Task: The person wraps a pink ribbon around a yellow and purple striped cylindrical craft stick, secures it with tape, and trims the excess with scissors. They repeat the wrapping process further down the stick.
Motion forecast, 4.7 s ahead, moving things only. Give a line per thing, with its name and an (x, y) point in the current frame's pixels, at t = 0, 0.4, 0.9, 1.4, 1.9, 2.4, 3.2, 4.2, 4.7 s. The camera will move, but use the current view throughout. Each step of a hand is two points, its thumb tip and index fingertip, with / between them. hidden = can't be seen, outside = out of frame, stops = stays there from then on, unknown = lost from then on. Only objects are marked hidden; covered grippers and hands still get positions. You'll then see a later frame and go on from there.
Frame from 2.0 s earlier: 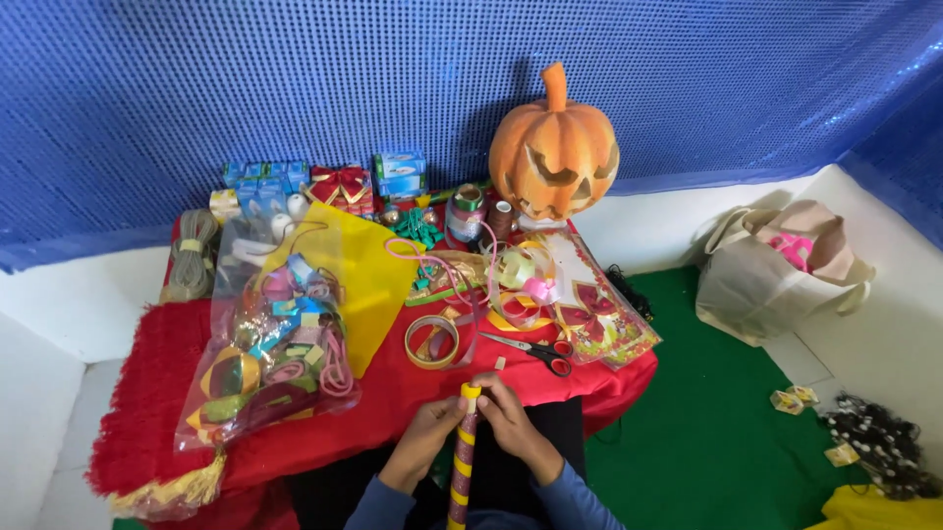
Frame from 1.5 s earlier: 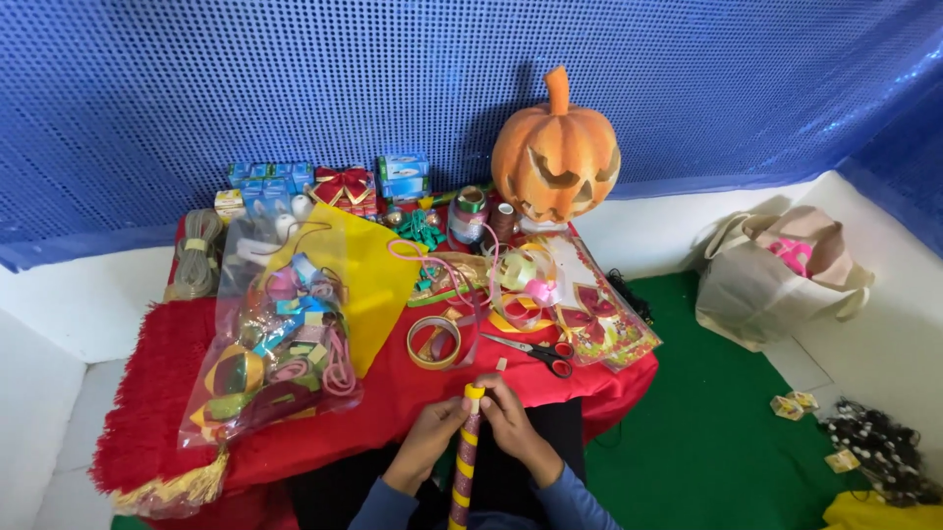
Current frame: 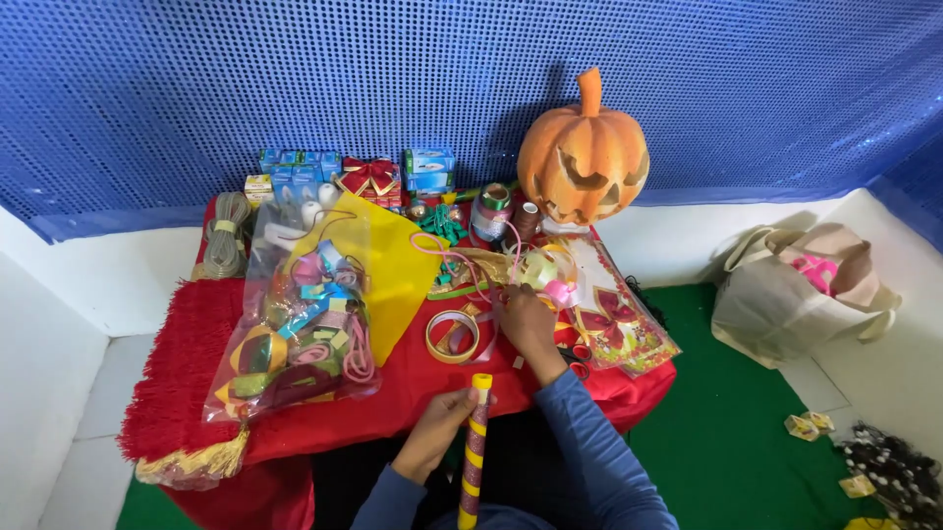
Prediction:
yellow and purple striped craft stick: (474, 452) (473, 453) (470, 450) (473, 452) (480, 453) (484, 454) (479, 450) (477, 444) (472, 431)
pink satin ribbon strip: (494, 321) (514, 317) (645, 288) (582, 379) (532, 453) (515, 452) (529, 448) (525, 462) (528, 461)
left hand: (478, 389)/(495, 396) (478, 390)/(495, 398) (476, 389)/(493, 398) (477, 389)/(492, 397) (486, 399)/(505, 408) (495, 402)/(512, 409) (486, 392)/(503, 396) (494, 415)/(488, 390) (484, 394)/(479, 380)
right hand: (491, 293)/(503, 303) (548, 260)/(550, 258) (785, 312)/(782, 322) (660, 396)/(663, 407) (513, 398)/(515, 392) (526, 395)/(513, 381) (531, 399)/(532, 399) (517, 408)/(510, 403) (522, 413)/(521, 406)

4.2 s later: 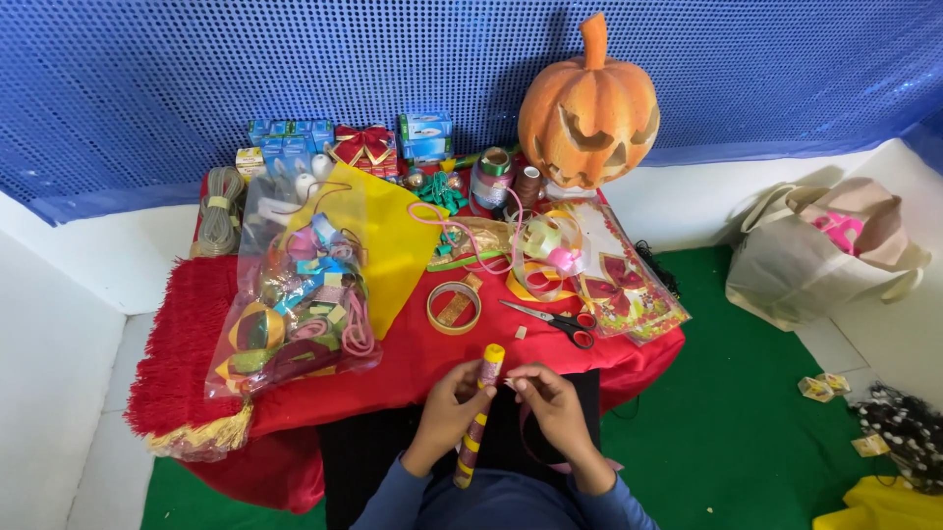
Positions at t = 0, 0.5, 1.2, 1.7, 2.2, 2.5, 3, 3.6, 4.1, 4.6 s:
yellow and purple striped craft stick: (477, 417) (472, 404) (490, 418) (499, 421) (497, 421) (501, 420) (501, 425) stops
pink satin ribbon strip: (526, 434) (530, 433) (544, 401) (543, 406) (525, 395) (513, 392) (512, 387) (512, 393) (511, 395) (502, 384)
left hand: (494, 389)/(488, 363) (483, 368)/(479, 354) (500, 380)/(497, 363) (503, 399)/(513, 391) (515, 404)/(498, 396) (521, 409)/(500, 399) (510, 396)/(493, 404) (501, 389)/(493, 400) (496, 387)/(503, 399) (497, 387)/(505, 397)
right hand: (517, 381)/(510, 376) (522, 386)/(522, 379) (514, 360)/(496, 341) (527, 365)/(514, 341) (520, 387)/(527, 343) (513, 386)/(523, 342) (512, 389)/(524, 345) (514, 398)/(520, 350) (515, 394)/(516, 350) (502, 392)/(495, 368)

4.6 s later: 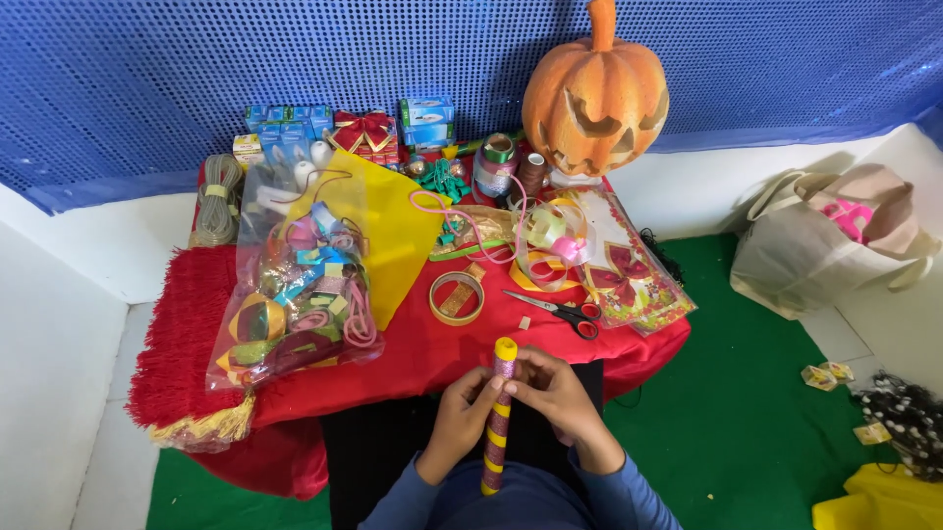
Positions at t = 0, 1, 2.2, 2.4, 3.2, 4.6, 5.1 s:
left hand: (500, 379)/(509, 388) (494, 377)/(499, 398) (498, 389)/(486, 344) (495, 387)/(485, 344) (493, 387)/(488, 361) (497, 391)/(492, 375) (493, 389)/(499, 375)
right hand: (505, 384)/(499, 359) (500, 384)/(496, 376) (515, 384)/(507, 358) (514, 384)/(506, 360) (510, 383)/(501, 365) (516, 381)/(513, 384) (510, 381)/(508, 382)

